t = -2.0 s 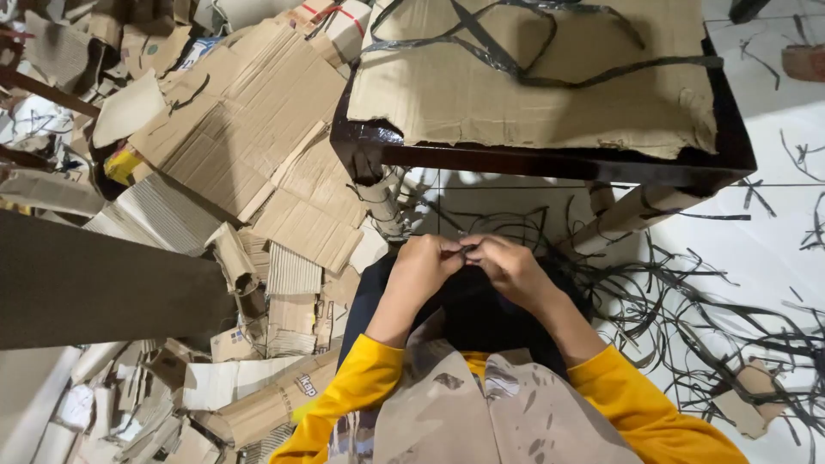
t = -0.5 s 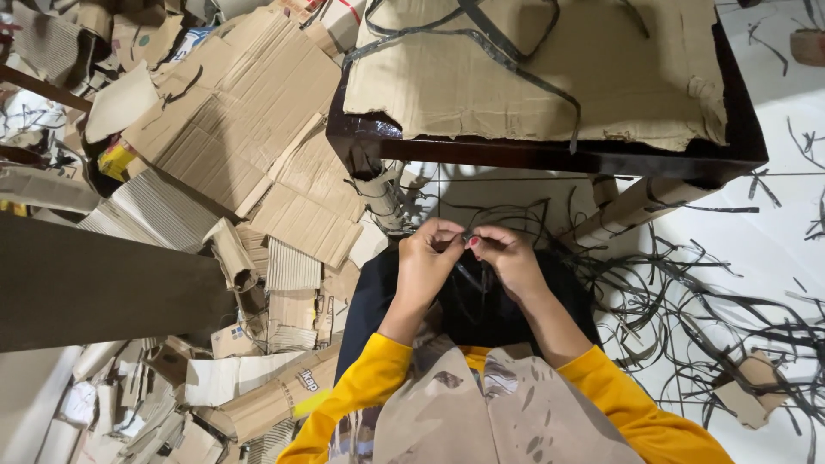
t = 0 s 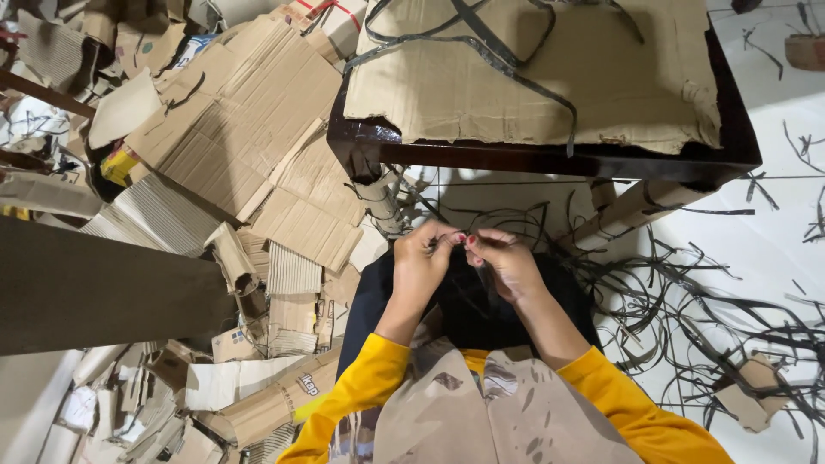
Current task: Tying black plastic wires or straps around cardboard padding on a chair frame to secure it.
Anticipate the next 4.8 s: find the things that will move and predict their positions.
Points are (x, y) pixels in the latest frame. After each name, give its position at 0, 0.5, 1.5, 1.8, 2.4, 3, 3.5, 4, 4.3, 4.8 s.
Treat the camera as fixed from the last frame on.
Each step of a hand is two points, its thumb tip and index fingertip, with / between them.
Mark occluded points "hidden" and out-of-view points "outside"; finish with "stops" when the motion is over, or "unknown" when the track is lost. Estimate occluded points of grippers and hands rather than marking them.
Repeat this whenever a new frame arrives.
long black plastic strap: (463, 240) (462, 235) (481, 233) (489, 238) (521, 258) (493, 224) (493, 237) (566, 201) (619, 136) (467, 150)
left hand: (460, 235)/(460, 235) (450, 218)/(446, 227) (445, 213)/(443, 219) (456, 219)/(442, 214) (510, 260)/(516, 195) (433, 239)/(446, 228) (497, 252)/(504, 226) (473, 225)/(473, 238) (443, 206)/(450, 227) (439, 158)/(454, 173)
right hand: (466, 239)/(467, 233) (477, 254)/(476, 248) (539, 234)/(537, 224) (554, 231)/(540, 227) (505, 266)/(500, 251) (575, 245)/(562, 225) (513, 273)/(519, 212) (706, 190)/(683, 180) outside (498, 140)/(490, 148)

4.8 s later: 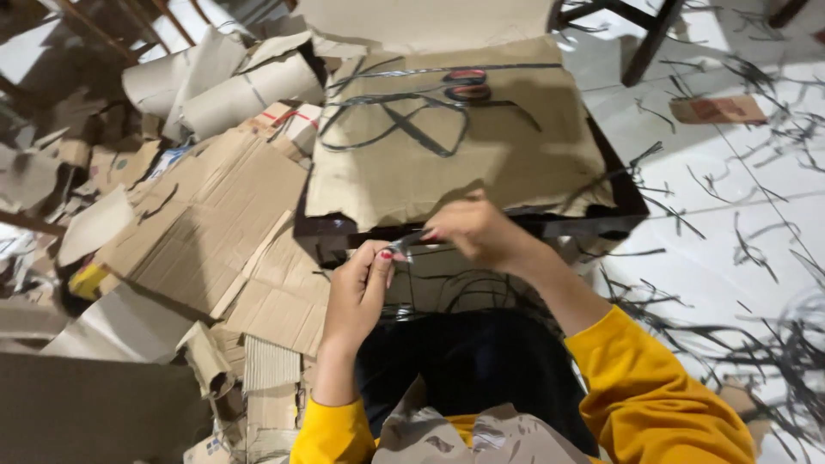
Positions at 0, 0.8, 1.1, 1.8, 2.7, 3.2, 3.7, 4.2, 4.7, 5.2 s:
long black plastic strap: (410, 241) (365, 162) (383, 159) (422, 154) (471, 181) (477, 182) (463, 182) (462, 177) (452, 179) (454, 179)
left hand: (386, 252)/(402, 261) (227, 247)/(228, 243) (249, 229)/(254, 227) (324, 251)/(321, 251) (344, 263)/(340, 264) (336, 264)/(332, 258) (391, 318)/(385, 312) (466, 292)/(466, 295) (474, 281)/(476, 291) (486, 282)/(491, 285)
right hand: (434, 230)/(430, 236) (496, 112)/(481, 115) (472, 132)/(470, 136) (451, 149)/(467, 152) (394, 304)/(383, 279) (420, 276)/(430, 298) (472, 294)/(471, 295) (556, 311)/(542, 303) (594, 213)/(588, 206) (598, 231)/(586, 232)

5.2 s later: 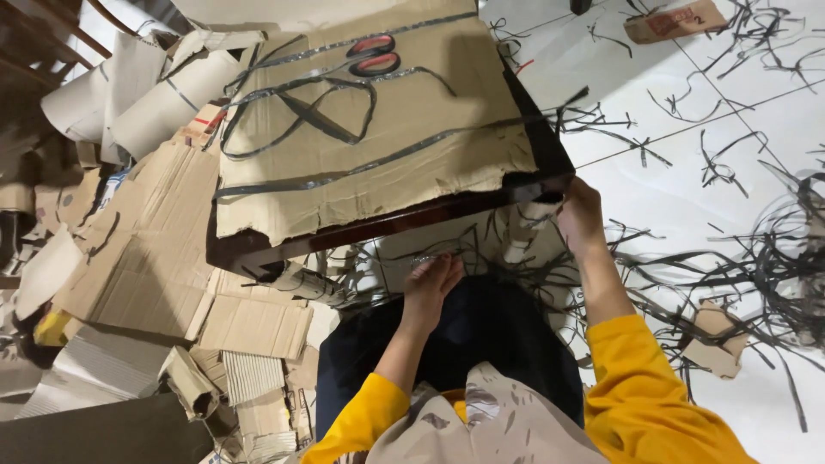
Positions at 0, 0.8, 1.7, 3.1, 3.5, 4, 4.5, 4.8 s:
long black plastic strap: (393, 156) (391, 146) (382, 154) (403, 142) (374, 134) (340, 143) (360, 130) (368, 135)
left hand: (446, 257)/(453, 258) (458, 241)/(465, 242) (491, 209)/(496, 218) (333, 161)/(304, 119) (359, 148)/(355, 151) (417, 89)/(426, 122) (463, 89)/(469, 95) (510, 93)/(517, 104)
right hand: (551, 184)/(539, 186) (582, 173)/(576, 178) (551, 184)/(543, 161) (582, 43)/(571, 62) (472, 85)/(473, 87) (458, 102)/(470, 118) (472, 80)/(446, 72) (473, 64)/(456, 31)

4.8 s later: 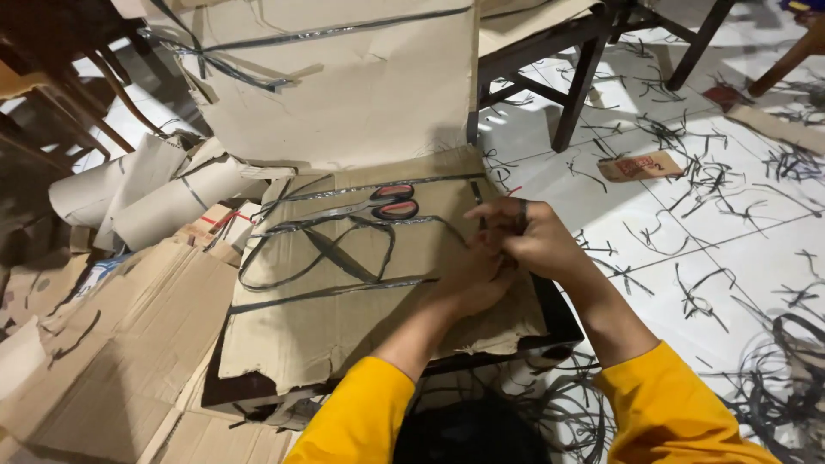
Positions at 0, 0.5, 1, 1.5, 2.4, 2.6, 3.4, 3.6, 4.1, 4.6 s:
left hand: (512, 259)/(516, 262) (510, 229)/(512, 259) (512, 233)/(494, 234) (516, 230)/(514, 234) (498, 227)/(502, 236) (493, 220)/(503, 229) (476, 245)/(474, 260) (470, 252)/(476, 263) (520, 242)/(517, 241) (521, 259)/(523, 251)
right hand: (482, 240)/(469, 214) (560, 190)/(577, 193) (521, 249)/(514, 249) (509, 248)/(509, 243) (567, 241)/(549, 217) (544, 247)/(537, 230) (558, 229)/(554, 242) (557, 233)/(551, 251) (503, 265)/(530, 271) (517, 237)/(529, 264)

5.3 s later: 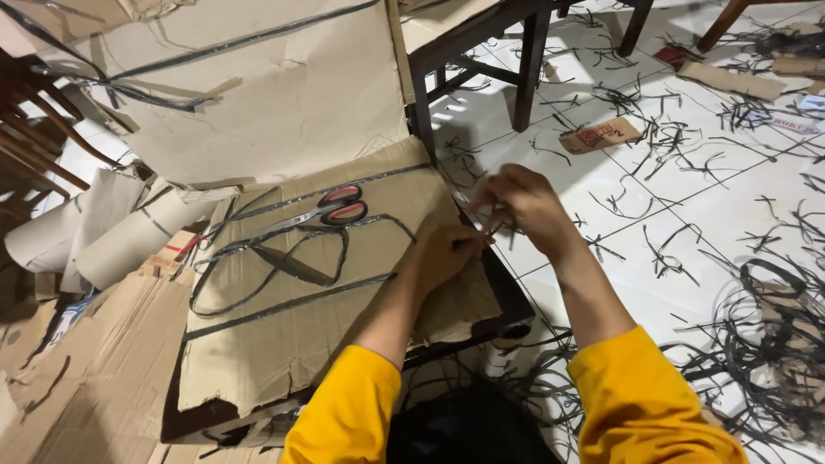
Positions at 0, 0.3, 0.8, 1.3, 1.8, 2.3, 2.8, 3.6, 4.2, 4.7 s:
looped black plastic strap: (281, 260) (281, 260) (281, 260) (281, 260) (281, 260) (281, 260) (281, 260) (281, 260) (296, 254) (266, 301)
red and black handled scissors: (317, 213) (317, 213) (317, 213) (317, 213) (317, 213) (317, 213) (317, 213) (317, 213) (332, 218) (240, 366)
left hand: (483, 239)/(491, 238) (484, 230)/(485, 230) (483, 226)/(478, 245) (494, 263)/(487, 229) (482, 257)/(473, 233) (480, 256)/(486, 246) (460, 255)/(464, 252) (312, 333)/(305, 304) (284, 347)/(294, 334) outside/(256, 385)
right hand: (487, 183)/(486, 197) (508, 197)/(539, 157) (486, 241)/(486, 228) (496, 243)/(487, 244) (495, 255)/(490, 247) (498, 259)/(498, 226) (495, 218)/(500, 205) (414, 245)/(417, 212) (301, 252)/(314, 221) (256, 374)/(285, 369)

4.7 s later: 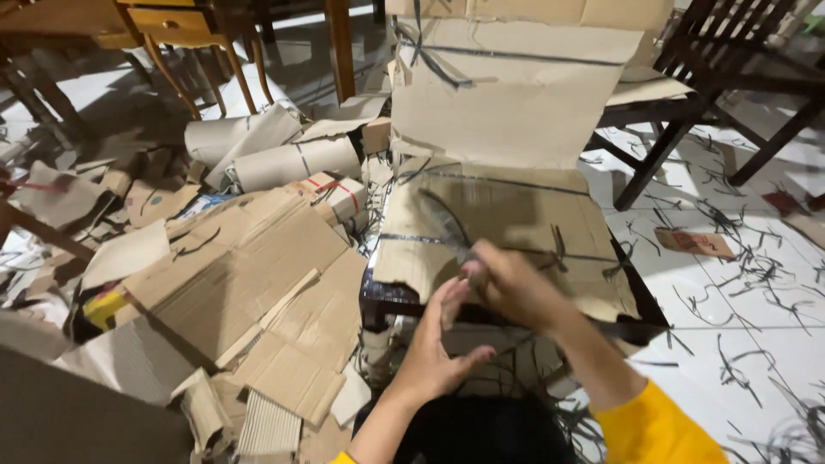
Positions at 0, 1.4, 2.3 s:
looped black plastic strap: (451, 235) (302, 425) (302, 425)
red and black handled scissors: (467, 258) hidden (359, 329)
dark wooden chair wrapped in cardboard: (496, 235) (496, 235) (509, 187)
left hand: (492, 351)/(458, 280) (376, 372)/(343, 344) (437, 278)/(420, 268)
right hand: (464, 271)/(471, 282) (537, 344)/(545, 333) (579, 252)/(561, 248)

